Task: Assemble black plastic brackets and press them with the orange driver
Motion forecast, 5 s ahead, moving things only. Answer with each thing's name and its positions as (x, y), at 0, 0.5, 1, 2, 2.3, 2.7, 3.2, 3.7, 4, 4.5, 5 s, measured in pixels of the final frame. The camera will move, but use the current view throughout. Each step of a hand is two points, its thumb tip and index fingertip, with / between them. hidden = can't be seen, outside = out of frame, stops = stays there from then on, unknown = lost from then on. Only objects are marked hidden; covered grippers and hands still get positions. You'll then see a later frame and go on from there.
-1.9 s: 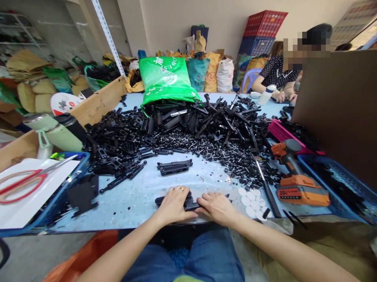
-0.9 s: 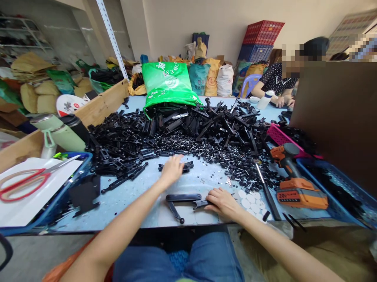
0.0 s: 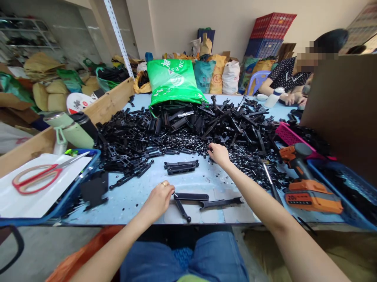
black plastic hinged bracket: (193, 201) (194, 201) (195, 200) (204, 201) (205, 202) (207, 242) (185, 182) (177, 170) stops
black plastic bracket body: hidden hidden hidden hidden hidden hidden hidden (192, 121) (198, 195) stops
black ball-end link: hidden hidden hidden hidden hidden hidden (118, 181) (117, 183) (151, 179) (181, 191) (182, 187)
left hand: (171, 189)/(175, 191) (176, 196)/(181, 194) (175, 200)/(181, 193) (205, 209)/(203, 194) (200, 211)/(200, 194) (194, 226)/(200, 238) (189, 187)/(189, 175) (140, 173)/(139, 172) (158, 178)/(158, 172) (184, 191)/(184, 178) (183, 189)/(186, 179)
right hand: (209, 151)/(209, 149) (210, 185)/(206, 184) (211, 194)/(206, 190) (210, 208)/(207, 194) (212, 208)/(216, 196) (221, 218)/(209, 226) (194, 127)/(197, 127) (196, 137)/(200, 129) (208, 200)/(202, 187) (198, 184)/(193, 176) (202, 186)/(195, 176)

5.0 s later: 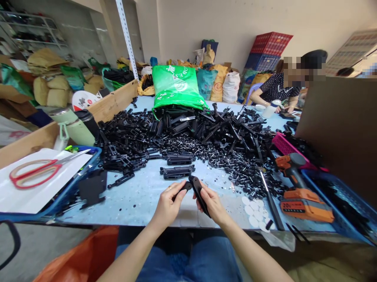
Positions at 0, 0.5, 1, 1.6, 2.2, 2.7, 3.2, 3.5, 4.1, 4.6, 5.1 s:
black plastic bracket body: (200, 196) (200, 197) (193, 190) (192, 185) (182, 199) (180, 203) (187, 200) (193, 201) stops
black ball-end link: (184, 189) (185, 193) (187, 183) hidden hidden hidden hidden (185, 213) stops
black forked bracket arm: hidden hidden hidden hidden (204, 210) (203, 213) (210, 207) (212, 210) (219, 209) (213, 210) (211, 210)
left hand: (184, 191)/(187, 181) (187, 195)/(193, 188) (185, 187)/(189, 176) (193, 188)/(199, 181) (194, 205)/(198, 194) (201, 220)/(197, 200) (209, 202)/(205, 189) (213, 162)/(211, 161) (176, 192)/(174, 195) (179, 199)/(181, 195) (177, 203)/(182, 196)
right hand: (202, 189)/(195, 179) (201, 202)/(193, 188) (194, 198)/(194, 180) (210, 134)/(206, 132) (209, 215)/(211, 210) (207, 216)/(210, 212) (211, 211)/(213, 207) (218, 206)/(217, 202) (215, 174)/(212, 172) (208, 198)/(210, 199) (209, 200)/(209, 203)

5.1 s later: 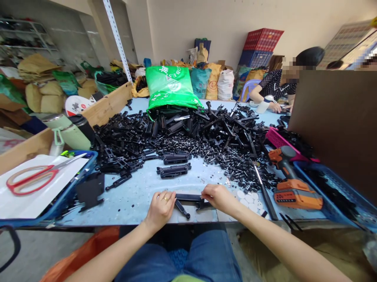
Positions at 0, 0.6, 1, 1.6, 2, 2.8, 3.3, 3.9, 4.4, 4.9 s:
black plastic bracket body: (188, 197) (196, 199) (189, 229) (177, 178) (171, 177) stops
black ball-end link: (182, 210) (191, 212) hidden hidden hidden hidden hidden hidden hidden hidden
black forked bracket arm: (207, 204) (210, 206) (212, 227) hidden hidden hidden hidden hidden hidden hidden
black plastic bracket body: hidden hidden hidden hidden (189, 133) (191, 196) (199, 197) stops
black ball-end link: hidden hidden (117, 180) (117, 180) (112, 182) (148, 194) (160, 210) (160, 210) (160, 210) (166, 205)
left hand: (174, 200)/(178, 193) (199, 203)/(192, 198) (184, 215)/(190, 228) (180, 185)/(182, 176) (136, 168)/(136, 165) (149, 198)/(151, 191) (141, 180)/(140, 177) (142, 181)/(143, 179) (147, 176)/(141, 173) (169, 205)/(168, 198)
right hand: (204, 195)/(205, 198) (211, 206)/(219, 202) (214, 215)/(203, 212) (188, 136)/(186, 130) (191, 137)/(192, 135) (191, 199)/(189, 189) (144, 176)/(147, 173) (149, 167)/(150, 170) unknown

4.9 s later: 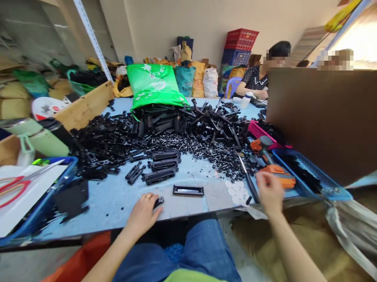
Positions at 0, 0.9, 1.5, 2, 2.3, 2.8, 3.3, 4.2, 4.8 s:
black plastic bracket body: (188, 190) (185, 192) (178, 184) (174, 189) (177, 198) (172, 193) (169, 198) (165, 202) (189, 191)
black ball-end link: (157, 203) (158, 190) (168, 188) (168, 183) (165, 193) hidden hidden hidden (181, 205)
black forked bracket arm: hidden hidden hidden hidden hidden hidden (199, 199) (192, 197) (209, 194)
left hand: (159, 203)/(159, 196) (158, 188)/(161, 184) (168, 189)/(170, 180) (165, 185)/(166, 175) (164, 190)/(161, 182) (170, 193)/(178, 187) (180, 196)/(184, 189) (183, 205)/(181, 194) (202, 159)/(200, 156)

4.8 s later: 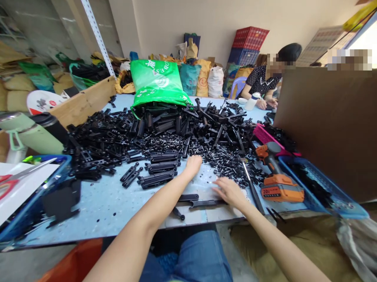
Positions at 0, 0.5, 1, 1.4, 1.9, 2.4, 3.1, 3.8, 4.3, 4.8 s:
black plastic bracket body: (187, 198) (187, 198) (184, 198) (189, 199) (181, 198) (181, 198) (183, 252) (151, 190) stops
black forked bracket arm: (207, 204) (207, 204) (201, 205) (207, 204) (207, 206) (204, 205) (201, 245) hidden hidden hidden
black plastic bracket body: hidden hidden hidden hidden hidden hidden hidden hidden (172, 181) (187, 189)
black ball-end link: hidden hidden hidden hidden hidden hidden hidden hidden (125, 191) (163, 198)
left hand: (204, 163)/(201, 160) (200, 164)/(202, 163) (193, 165)/(196, 163) (207, 167)/(206, 163) (169, 181)/(171, 181) (167, 203)/(172, 195) (156, 257)/(180, 225) (141, 182)/(140, 173) (135, 193)/(133, 186) (164, 201)/(167, 194)
right hand: (214, 189)/(213, 185) (214, 176)/(212, 174) (200, 195)/(197, 197) (198, 200)/(195, 195) (199, 210)/(196, 196) (201, 212)/(198, 196) (187, 216)/(174, 205) (170, 131)/(168, 130) (174, 183)/(167, 167) (189, 195)/(185, 184)

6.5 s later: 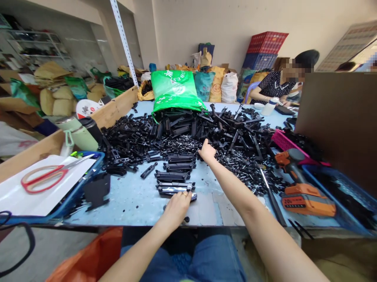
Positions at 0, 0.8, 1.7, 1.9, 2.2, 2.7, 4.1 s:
black plastic bracket body: (187, 198) (180, 207) (199, 206) (199, 206) (199, 206) (192, 206) (199, 207)
black ball-end link: (183, 217) hidden (189, 219) (189, 219) (189, 219) (187, 217) (196, 219)
black forked bracket arm: hidden (206, 213) (216, 212) (222, 213) (222, 213) (215, 214) (214, 213)
left hand: (183, 203)/(194, 194) (197, 213)/(195, 200) (213, 174)/(213, 171) (217, 167)/(215, 163) (217, 167)/(215, 164) (174, 200)/(176, 201) (203, 212)/(197, 206)
right hand: (202, 150)/(207, 140) (209, 219)/(211, 213) (219, 218)/(218, 210) (224, 198)/(223, 193) (229, 168)/(228, 166) (210, 201)/(213, 202) (216, 219)/(223, 212)

